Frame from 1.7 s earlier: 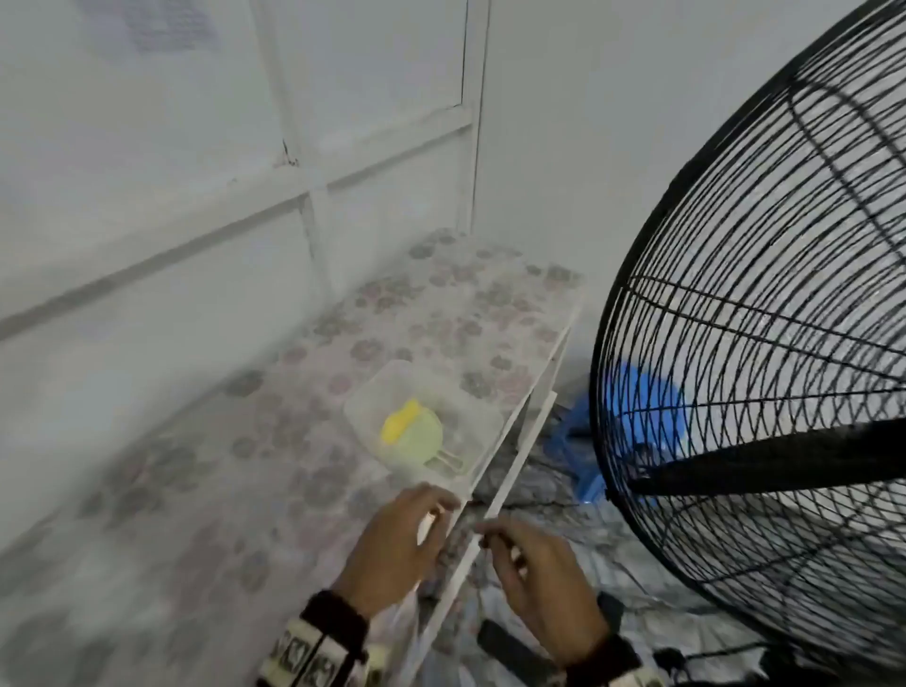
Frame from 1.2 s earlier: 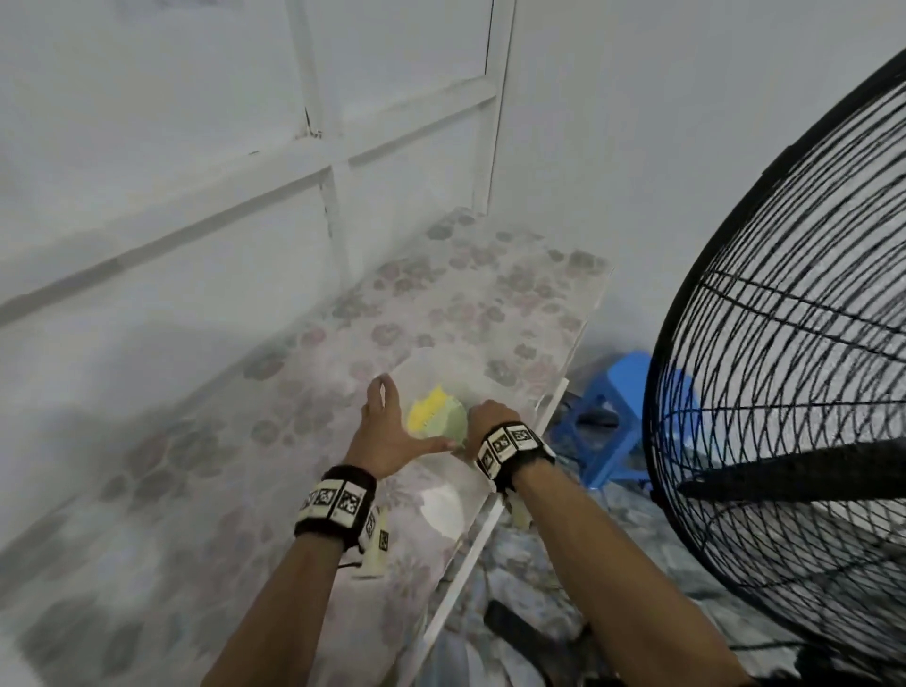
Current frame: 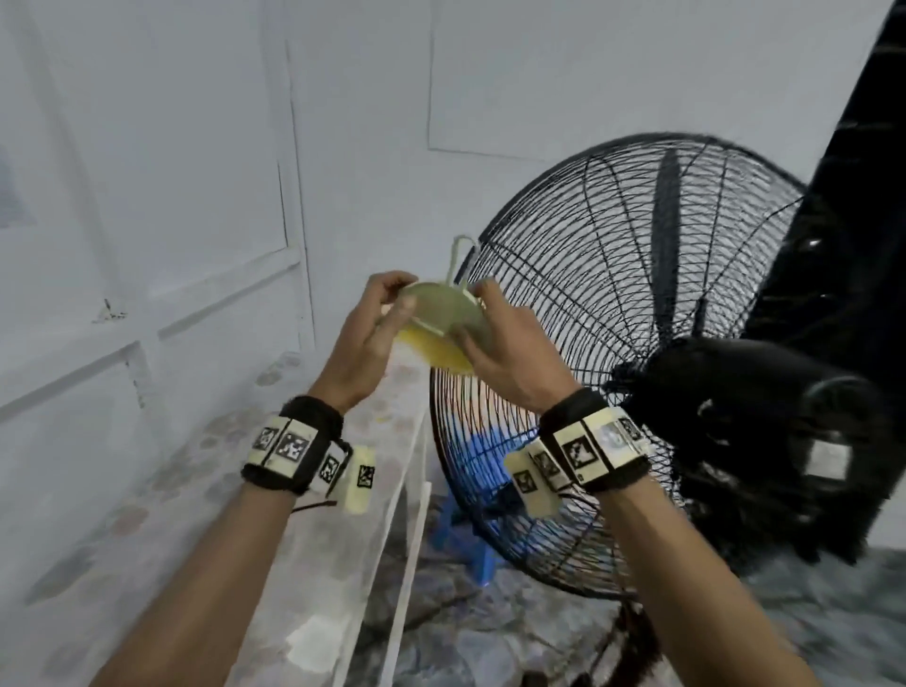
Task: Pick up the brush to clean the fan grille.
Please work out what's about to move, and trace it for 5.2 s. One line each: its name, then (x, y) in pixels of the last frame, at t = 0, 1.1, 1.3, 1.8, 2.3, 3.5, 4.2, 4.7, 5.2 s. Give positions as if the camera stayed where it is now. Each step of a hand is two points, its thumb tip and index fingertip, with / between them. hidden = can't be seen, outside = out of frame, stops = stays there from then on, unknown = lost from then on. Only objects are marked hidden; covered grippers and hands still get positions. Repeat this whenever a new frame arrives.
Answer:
green scrub brush with yellow bristles: (440, 320) (541, 120) (553, 135) (578, 126) (587, 119) (589, 197) (570, 218) (575, 255) (626, 225)
left hand: (409, 299)/(418, 288) (536, 282)/(488, 245) (534, 284)/(488, 246) (532, 284)/(487, 248) (537, 282)/(487, 243) (532, 281)/(485, 244) (539, 282)/(478, 250) (552, 287)/(477, 254) (548, 287)/(475, 254)
right hand: (454, 332)/(462, 300) (576, 135)/(565, 109) (599, 163)/(574, 138) (618, 150)/(599, 124) (622, 146)/(616, 116) (611, 251)/(598, 208) (590, 240)/(591, 202) (598, 269)/(596, 232) (645, 256)/(654, 216)

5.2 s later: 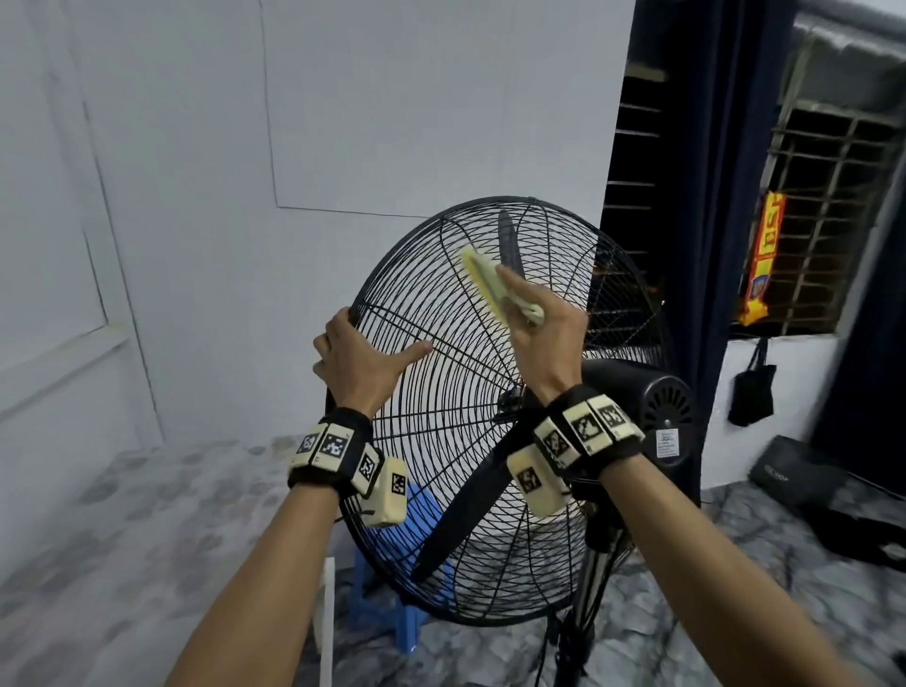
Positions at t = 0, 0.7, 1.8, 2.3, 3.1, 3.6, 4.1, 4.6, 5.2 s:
green scrub brush with yellow bristles: (487, 280) (498, 318) (501, 305) (519, 325) (510, 336) (528, 365) (531, 368) (506, 386) (516, 381)
left hand: (429, 339)/(351, 315) (427, 338)/(351, 313) (428, 339)/(350, 315) (441, 343)/(347, 318) (442, 357)/(349, 325) stops
right hand: (506, 304)/(506, 270) (521, 343)/(521, 318) (525, 315)/(531, 292) (546, 335)/(543, 317) (533, 355)/(528, 343) (548, 361)/(554, 333) (550, 358)/(557, 352) (524, 384)/(516, 349) (529, 371)/(526, 338)

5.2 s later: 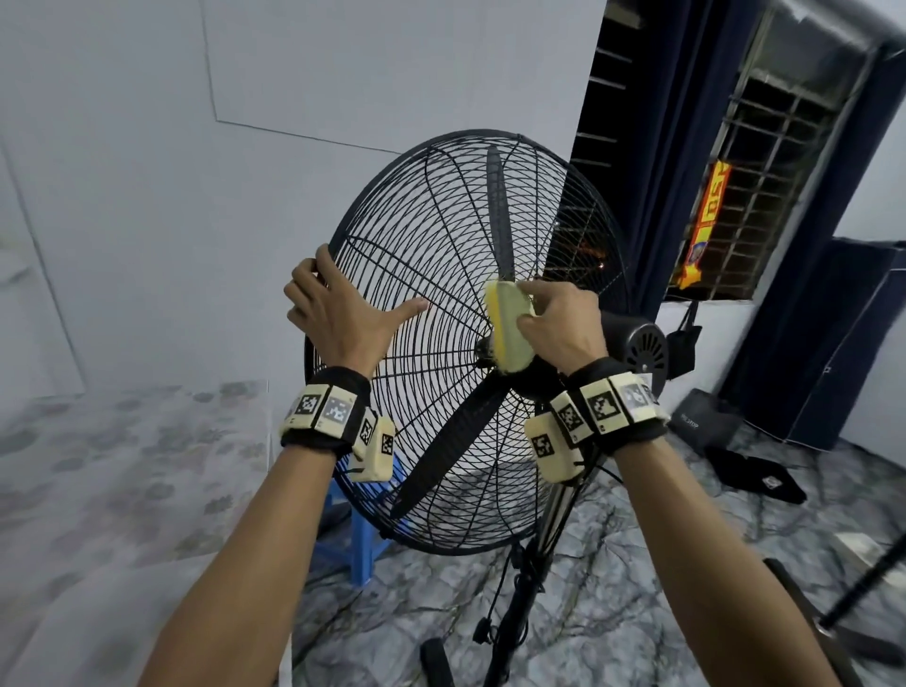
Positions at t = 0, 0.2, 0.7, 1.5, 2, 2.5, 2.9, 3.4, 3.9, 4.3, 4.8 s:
green scrub brush with yellow bristles: (508, 324) (468, 259) (365, 219) (371, 216) (408, 247) (435, 263) (457, 283) (447, 281) (482, 307) (511, 307) (509, 297)
left hand: (427, 297)/(325, 259) (428, 295)/(327, 257) (419, 307)/(339, 270) (425, 299)/(338, 268) (425, 299)/(341, 267) (419, 301)/(335, 265) (412, 302)/(344, 253) stops
right hand: (523, 314)/(519, 281) (484, 244)/(507, 206) (350, 165)/(348, 129) (381, 199)/(388, 185) (436, 262)/(420, 220) (465, 251)/(442, 220) (490, 266)/(453, 237) (483, 284)/(451, 251) (516, 313)/(481, 283) (537, 313)/(521, 270) (530, 306)/(520, 263)

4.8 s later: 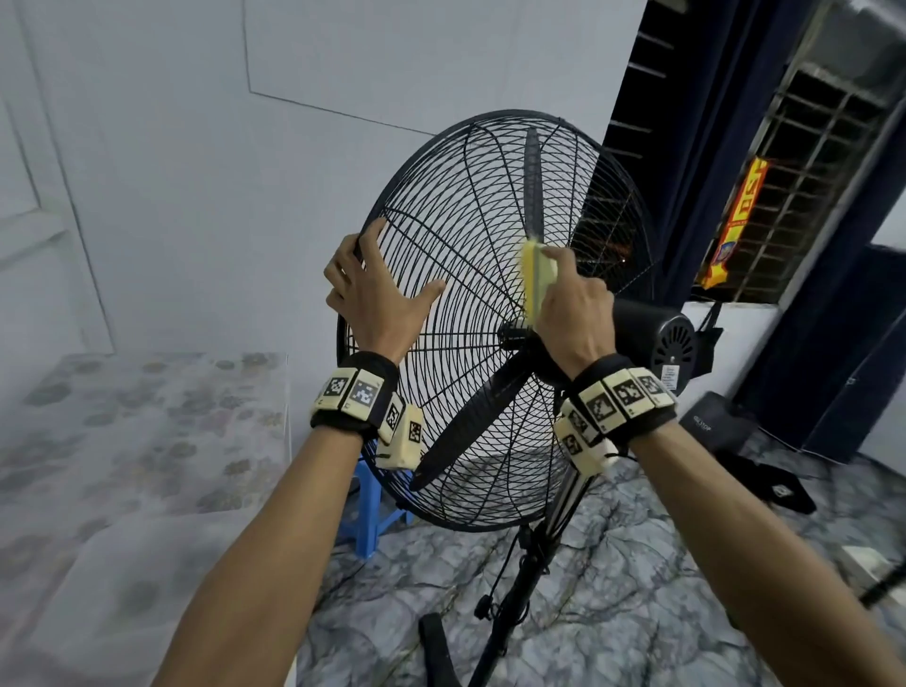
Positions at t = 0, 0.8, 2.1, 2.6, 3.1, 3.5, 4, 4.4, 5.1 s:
green scrub brush with yellow bristles: (537, 280) (512, 270) (368, 196) (318, 293) (324, 277) (331, 319) (348, 333) (374, 341) (435, 222)
left hand: (441, 282)/(379, 227) (439, 282)/(376, 228) (404, 369)/(347, 310) (409, 376)/(358, 323) (412, 375)/(360, 321) (413, 375)/(365, 323) (413, 374)/(372, 329) (409, 380)/(367, 331) (380, 324)/(354, 292)
right hand: (557, 291)/(550, 247) (538, 278)/(537, 237) (381, 195)/(376, 179) (333, 293)/(317, 274) (350, 279)/(333, 265) (363, 312)/(344, 300) (380, 337)/(360, 322) (416, 352)/(383, 345) (458, 237)/(462, 210)

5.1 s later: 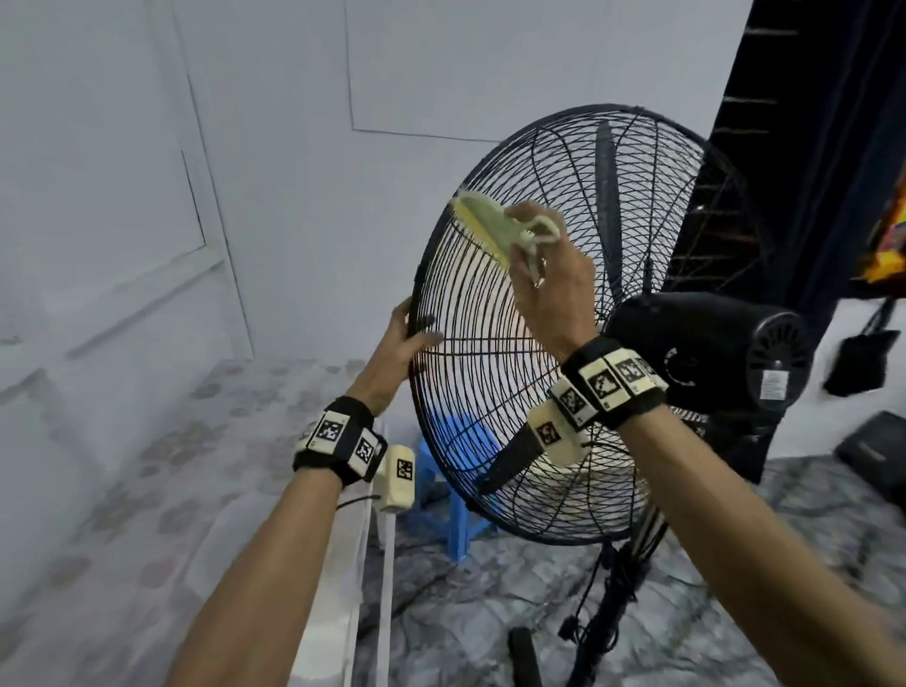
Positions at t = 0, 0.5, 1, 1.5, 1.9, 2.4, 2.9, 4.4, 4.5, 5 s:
green scrub brush with yellow bristles: (490, 228) (471, 297) (482, 329) (478, 324) (514, 270) (513, 303) (508, 325) (533, 312) (535, 314) (576, 274)
left hand: (446, 328)/(426, 299) (432, 260)/(436, 255) (421, 262)/(437, 257) (419, 264)/(431, 260) (420, 263)/(434, 257) (416, 263)/(432, 259) (418, 262)/(434, 257) (481, 299)/(434, 267) stops
right hand: (515, 240)/(515, 214) (491, 306)/(479, 311) (507, 341)/(488, 344) (503, 331)/(486, 335) (553, 273)/(536, 279) (550, 295)/(533, 302) (549, 316)/(531, 322) (537, 349)/(535, 318) (551, 357)/(538, 318) (626, 296)/(612, 285)

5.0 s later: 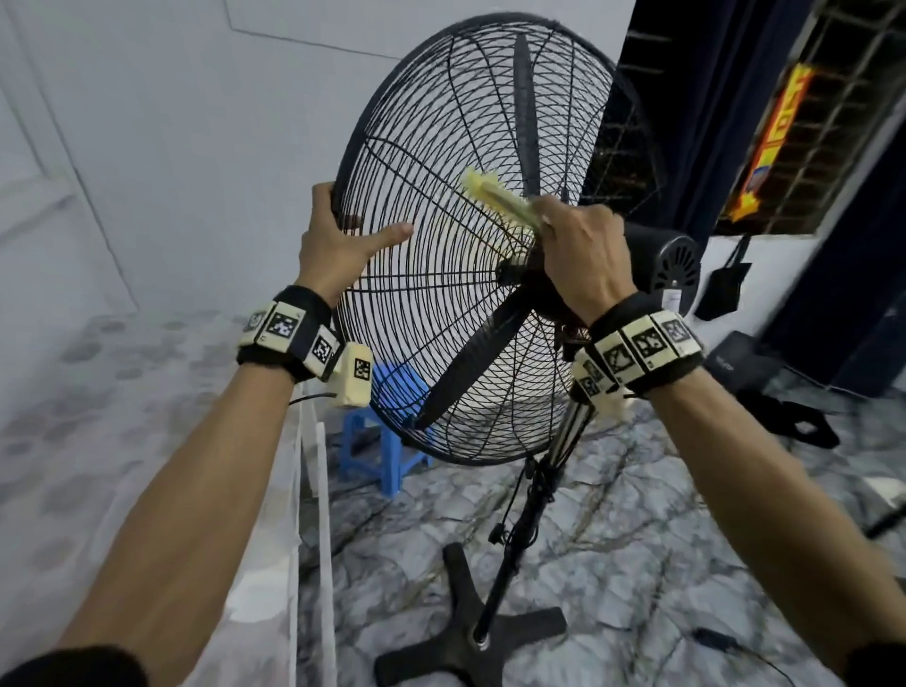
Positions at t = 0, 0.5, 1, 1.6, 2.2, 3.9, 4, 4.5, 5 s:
green scrub brush with yellow bristles: (500, 200) (489, 231) (501, 260) (526, 225) (529, 247) (331, 306) (346, 298) (442, 276) (445, 281)
left hand: (410, 223)/(351, 190) (413, 222)/(355, 192) (405, 222)/(347, 191) (409, 221)/(350, 190) (407, 221)/(349, 190) (381, 333)/(377, 324) (395, 325)/(373, 301) (396, 319)/(358, 289) (395, 321)/(359, 286)
right hand: (547, 221)/(534, 211) (536, 256)/(519, 243) (537, 279)/(523, 261) (545, 268)/(545, 247) (542, 262)/(550, 221) (358, 337)/(327, 327) (373, 316)/(355, 304) (481, 299)/(461, 296) (483, 292)/(470, 289)

